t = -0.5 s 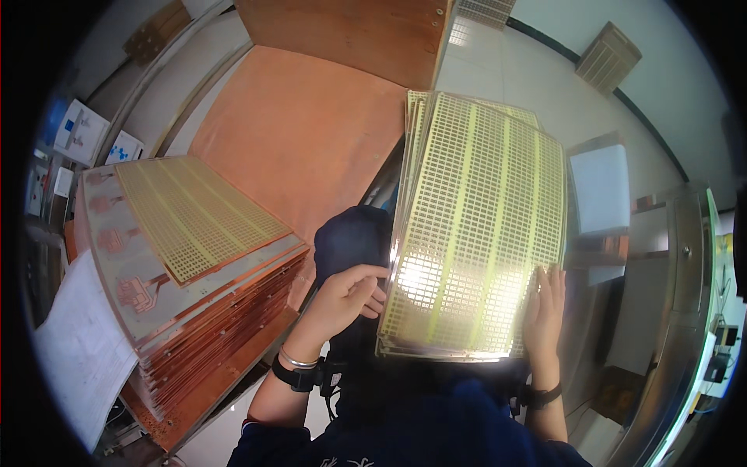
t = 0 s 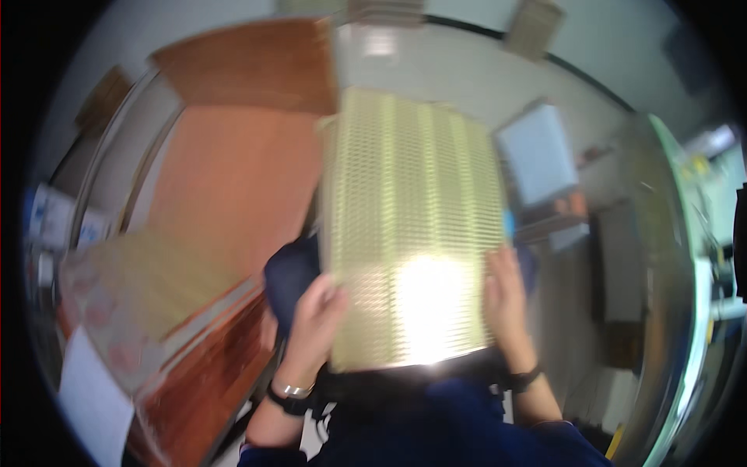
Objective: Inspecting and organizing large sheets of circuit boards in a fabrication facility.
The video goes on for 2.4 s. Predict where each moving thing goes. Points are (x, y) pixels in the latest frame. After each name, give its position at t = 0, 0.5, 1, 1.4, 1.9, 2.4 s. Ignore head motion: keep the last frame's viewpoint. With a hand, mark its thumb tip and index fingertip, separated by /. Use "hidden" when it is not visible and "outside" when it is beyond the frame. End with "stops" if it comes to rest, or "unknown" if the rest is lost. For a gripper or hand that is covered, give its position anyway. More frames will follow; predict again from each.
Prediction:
stack of yellow-green circuit board sheets: (414, 228) (436, 230) (431, 225) (430, 226) (417, 235) (420, 236)
white paper form: hidden (699, 309) (669, 318) (667, 317) (680, 318) (693, 306)
left hand: (339, 289)/(346, 275) (330, 288)/(333, 277) (323, 284)/(325, 272) (322, 284)/(324, 272) (321, 283)/(331, 272) (312, 277)/(330, 281)
right hand: (489, 279)/(490, 253) (677, 293)/(663, 271) (628, 314)/(608, 292) (618, 316)/(599, 293) (657, 326)/(642, 303) (515, 294)/(505, 295)

